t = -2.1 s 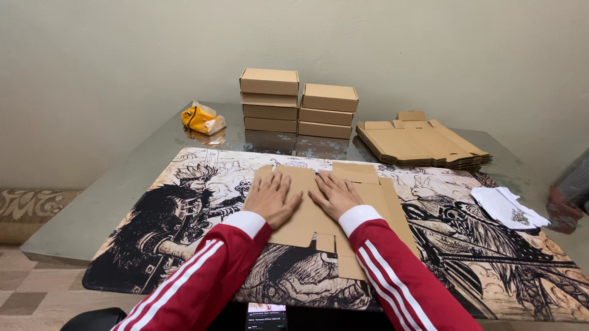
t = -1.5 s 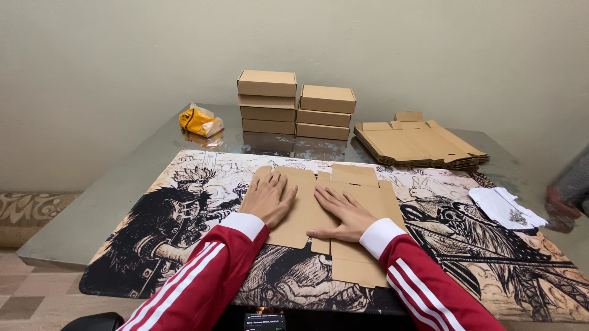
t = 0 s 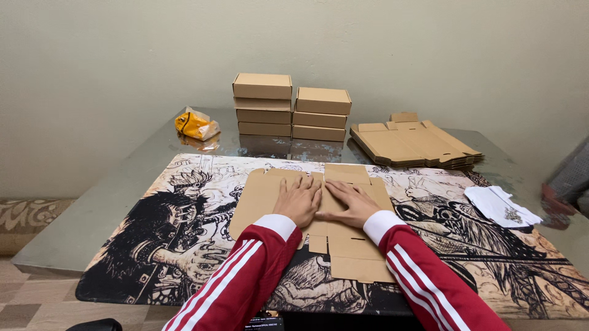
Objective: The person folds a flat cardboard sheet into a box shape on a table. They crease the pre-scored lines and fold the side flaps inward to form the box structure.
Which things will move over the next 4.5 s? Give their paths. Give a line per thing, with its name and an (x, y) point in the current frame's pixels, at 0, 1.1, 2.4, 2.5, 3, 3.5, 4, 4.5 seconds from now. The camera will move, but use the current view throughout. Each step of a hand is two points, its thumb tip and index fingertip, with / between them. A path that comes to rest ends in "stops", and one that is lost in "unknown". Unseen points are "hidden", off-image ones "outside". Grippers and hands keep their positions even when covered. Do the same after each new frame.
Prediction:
right hand: (318, 215)/(324, 186) (323, 185)/(327, 177) (339, 186)/(346, 179) (339, 187)/(349, 182) (342, 191)/(350, 180) (340, 190)/(348, 179) (348, 196)/(350, 195) (347, 199)/(348, 187)

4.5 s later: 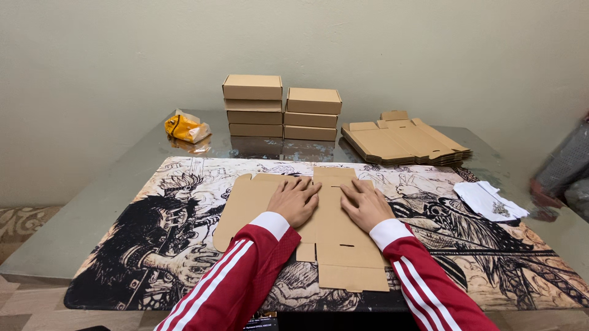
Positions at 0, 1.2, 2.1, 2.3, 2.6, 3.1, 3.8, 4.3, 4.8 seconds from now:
right hand: (339, 198)/(340, 186) (354, 202)/(356, 187) (364, 205)/(357, 190) (365, 217)/(359, 195) (364, 233)/(360, 192) (363, 227)/(355, 202) (368, 239)/(358, 200) (348, 199)/(352, 183) (362, 231)/(361, 203)

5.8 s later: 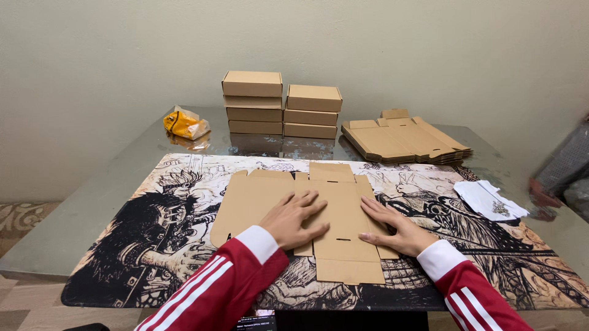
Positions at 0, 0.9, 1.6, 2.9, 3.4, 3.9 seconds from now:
left hand: (328, 226)/(327, 202) (282, 228)/(284, 204) stops
right hand: (362, 239)/(358, 203) (370, 253)/(366, 208) (343, 256)/(341, 207) (375, 235)/(369, 202) (373, 231)/(366, 203) (377, 231)/(370, 201)

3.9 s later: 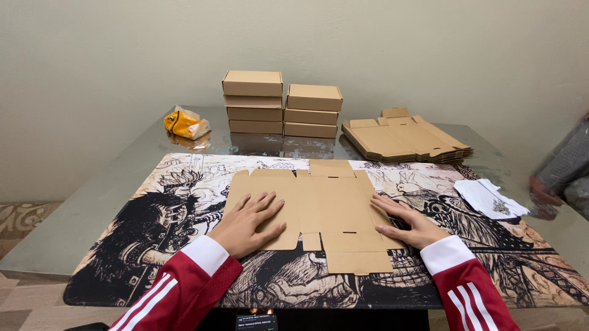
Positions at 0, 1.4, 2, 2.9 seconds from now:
left hand: (283, 226)/(285, 202) (285, 227)/(287, 204) (286, 231)/(289, 207) (279, 214)/(277, 194)
right hand: (379, 229)/(371, 200) (365, 214)/(364, 193) (346, 184)/(352, 175) (327, 179)/(337, 169)

